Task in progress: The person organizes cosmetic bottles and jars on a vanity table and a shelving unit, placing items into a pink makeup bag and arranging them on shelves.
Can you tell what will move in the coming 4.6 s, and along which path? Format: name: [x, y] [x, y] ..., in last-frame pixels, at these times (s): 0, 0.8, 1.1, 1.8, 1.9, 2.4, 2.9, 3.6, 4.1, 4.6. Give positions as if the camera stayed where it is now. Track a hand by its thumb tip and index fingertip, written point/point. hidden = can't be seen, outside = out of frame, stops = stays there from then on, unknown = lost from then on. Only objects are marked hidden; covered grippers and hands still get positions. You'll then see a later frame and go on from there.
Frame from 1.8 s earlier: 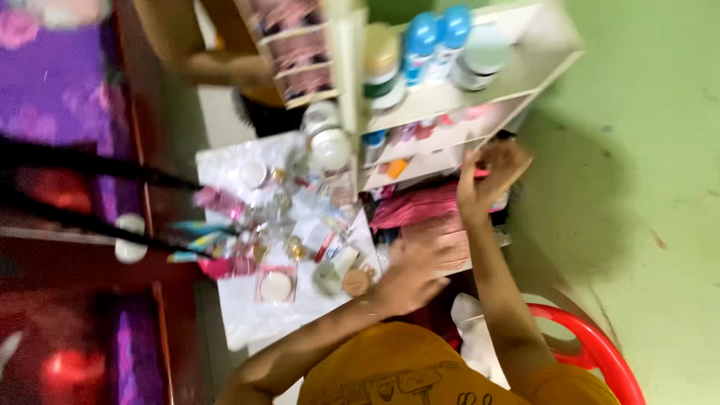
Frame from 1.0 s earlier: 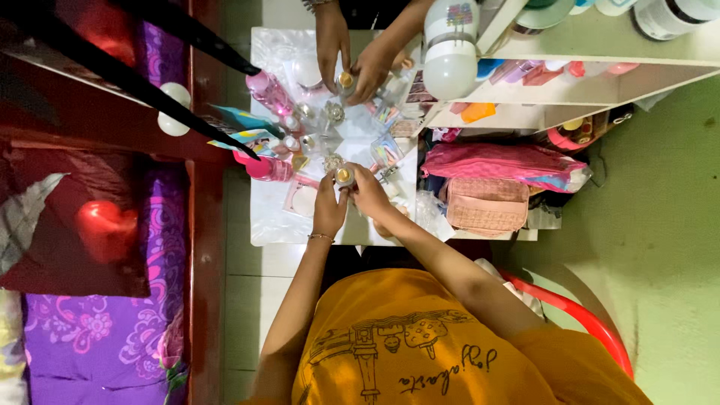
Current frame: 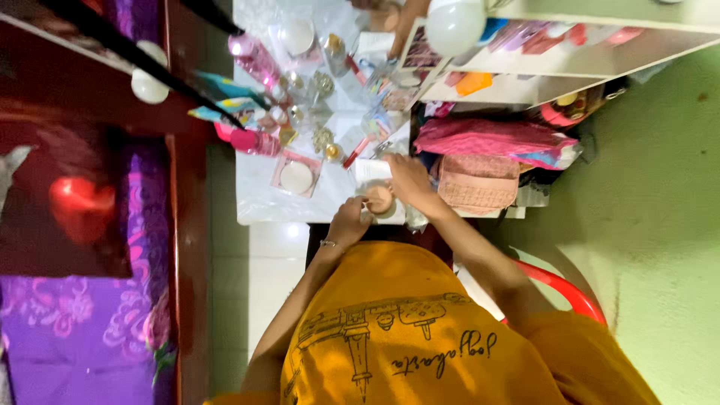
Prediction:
white cosmetic tube: [374, 170] outside outside outside stops
round white-lidded jar: [296, 177] [296, 177] [296, 177] [296, 177] [296, 177] [296, 177] [319, 183] [516, 140] outside outside
left hand: [370, 214]/[367, 202] outside outside [700, 144]/outside [577, 190]/[623, 147] [332, 203]/[310, 191] [336, 196]/[307, 169] [517, 182]/[511, 110] outside outside
right hand: [389, 179]/[386, 160] outside outside outside outside [385, 192]/[384, 186] [340, 218]/[341, 191] [518, 160]/[536, 121] outside outside

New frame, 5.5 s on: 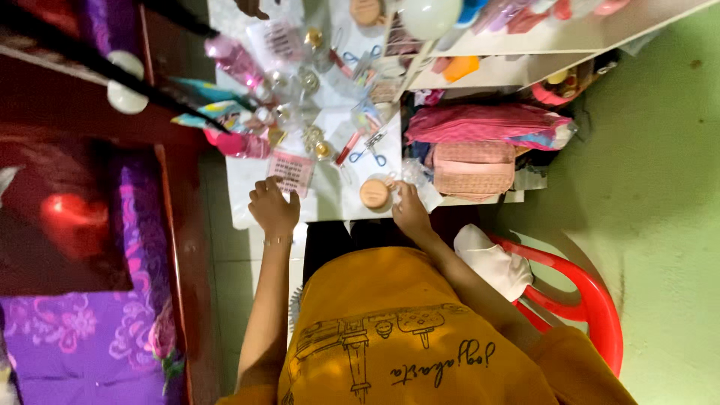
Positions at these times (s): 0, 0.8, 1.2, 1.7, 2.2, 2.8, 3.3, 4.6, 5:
peach round compact with loop: [375, 192] [370, 193] [392, 180] [504, 134] outside outside outside stops
peach round compact with loop: hidden [363, 203] [365, 196] [384, 185] [431, 182] [442, 170] [486, 150] outside outside
left hand: [295, 192]/[281, 180] [367, 209]/[360, 185] [364, 195]/[362, 179] [381, 186]/[382, 167] [425, 183]/[430, 160] [438, 168]/[441, 142] [484, 153]/[488, 122] outside outside
right hand: [394, 207]/[395, 184] [362, 195]/[370, 184] [391, 181]/[395, 175] [501, 146]/[516, 133] outside outside [685, 73]/[712, 64] outside outside

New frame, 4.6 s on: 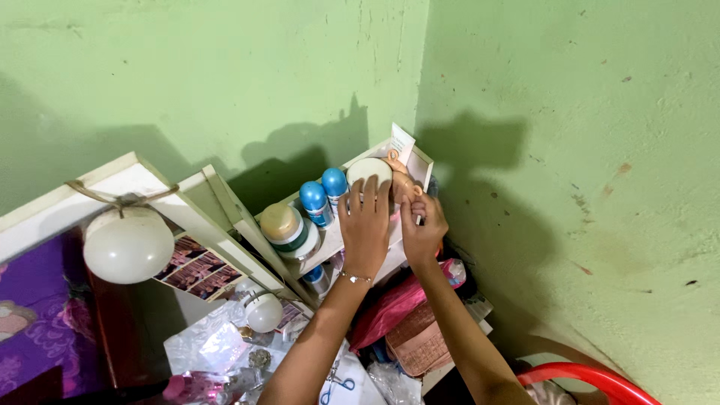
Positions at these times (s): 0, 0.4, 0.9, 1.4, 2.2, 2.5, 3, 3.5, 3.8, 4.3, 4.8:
peach round compact with loop: [405, 187] [403, 189] [380, 161] [361, 178] hidden hidden hidden hidden hidden hidden hidden
clear plastic bag of cotton pads with blue label: [394, 384] [394, 384] [394, 384] [394, 384] [394, 384] [394, 384] [389, 380] [384, 354] [382, 358] [390, 363] [399, 375]
left hand: [393, 215]/[384, 179] [391, 216]/[380, 182] [386, 210]/[375, 180] [379, 268]/[367, 234] outside outside outside outside outside outside [377, 360]/[361, 353]
right hand: [406, 199]/[415, 190] [406, 198]/[415, 184] [401, 178]/[404, 171] [406, 225]/[401, 213] outside outside [391, 382]/[383, 366] [373, 378]/[384, 353] [383, 369]/[378, 355] [367, 348]/[360, 338] [382, 357]/[371, 346]

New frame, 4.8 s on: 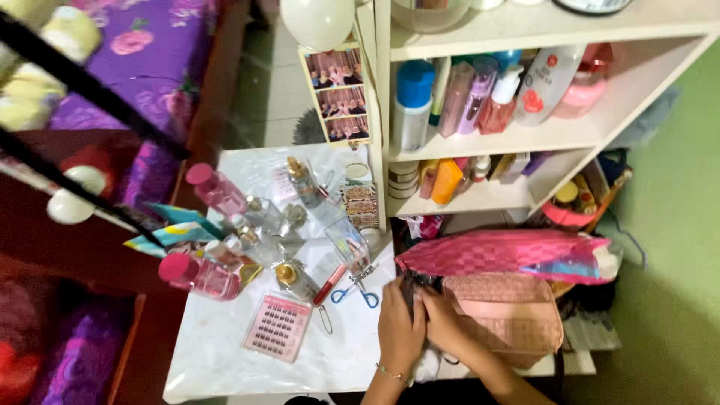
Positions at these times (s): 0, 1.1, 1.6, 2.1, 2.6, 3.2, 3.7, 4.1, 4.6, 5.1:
clear plastic bag of cotton pads with blue label: [425, 343] [450, 369] [464, 379] [442, 345] [414, 329] [396, 332] [402, 341] [347, 348] [317, 363] [333, 358]
flat dark pink checkered zip pouch: [495, 253] [495, 253] [495, 253] [495, 253] [495, 253] [495, 253] [495, 253] [479, 256] [507, 222] [563, 231]
left hand: [416, 295]/[399, 274] [446, 382]/[446, 344] [440, 348]/[430, 323] outside/[431, 342] [435, 385]/[399, 356] [394, 387]/[369, 342] [406, 382]/[390, 357] [336, 369]/[330, 352] [304, 392]/[296, 378] [320, 383]/[313, 369]
right hand: [418, 307]/[411, 284] [450, 362]/[439, 347] [460, 380]/[454, 352] [442, 367]/[455, 359] outside/[414, 387] [414, 399]/[411, 375] outside [468, 279]/[468, 243] [541, 223]/[547, 236] unknown

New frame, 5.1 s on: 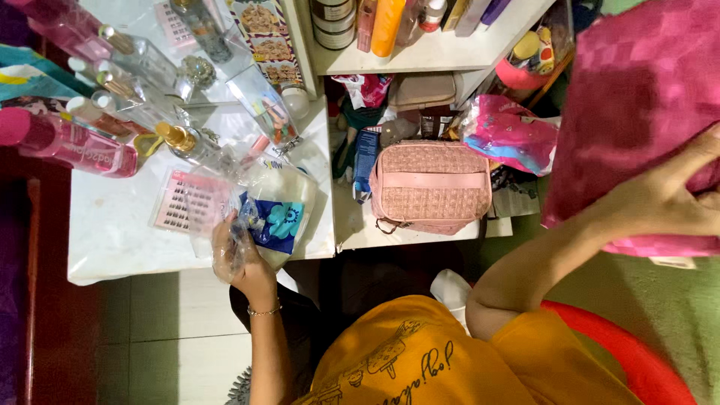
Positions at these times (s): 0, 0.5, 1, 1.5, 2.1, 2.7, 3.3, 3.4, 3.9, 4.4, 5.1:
clear plastic bag of cotton pads with blue label: [268, 214] [272, 213] [272, 216] [268, 215] [269, 217] [273, 216] [272, 219] [274, 219] [270, 221] [272, 211] [306, 176]
flat dark pink checkered zip pouch: [527, 93] [581, 105] [572, 138] [572, 138] [572, 138] [577, 139] [560, 112] [508, 115] [399, 107] [405, 108] [403, 130]
small blue box: [366, 160] [366, 160] [366, 160] [358, 143] [451, 89] [412, 88] stops
left hand: [243, 227]/[234, 214] [251, 228]/[240, 213] [250, 228]/[239, 215] [249, 228]/[237, 215] [248, 228]/[238, 214] [251, 226]/[240, 212] [249, 229]/[240, 215] [251, 230]/[241, 216] [247, 232]/[236, 218] [248, 225]/[238, 209] [280, 204]/[273, 179]

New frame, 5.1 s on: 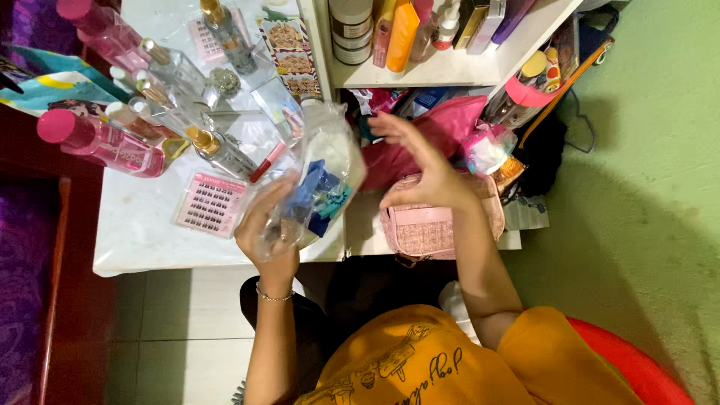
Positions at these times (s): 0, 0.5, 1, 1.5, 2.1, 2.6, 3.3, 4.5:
clear plastic bag of cotton pads with blue label: [317, 182] [343, 174] [353, 200] [331, 228] [336, 224] [326, 217] [339, 140] [413, 95]
flat dark pink checkered zip pouch: [428, 137] [428, 137] [428, 137] [428, 137] [428, 137] [428, 137] [428, 137] [415, 152]
left hand: [292, 209]/[286, 185] [319, 196]/[305, 173] [329, 212]/[323, 193] [321, 246]/[311, 230] [307, 226]/[303, 229] [300, 216]/[292, 204] [301, 198]/[262, 203] [427, 136]/[413, 113]
right hand: [383, 211]/[381, 119] [379, 201]/[384, 136] [377, 204]/[378, 160] [358, 219]/[363, 208] [365, 205]/[380, 203] [346, 231]/[308, 211] [369, 165]/[360, 116] [423, 118]/[424, 73]

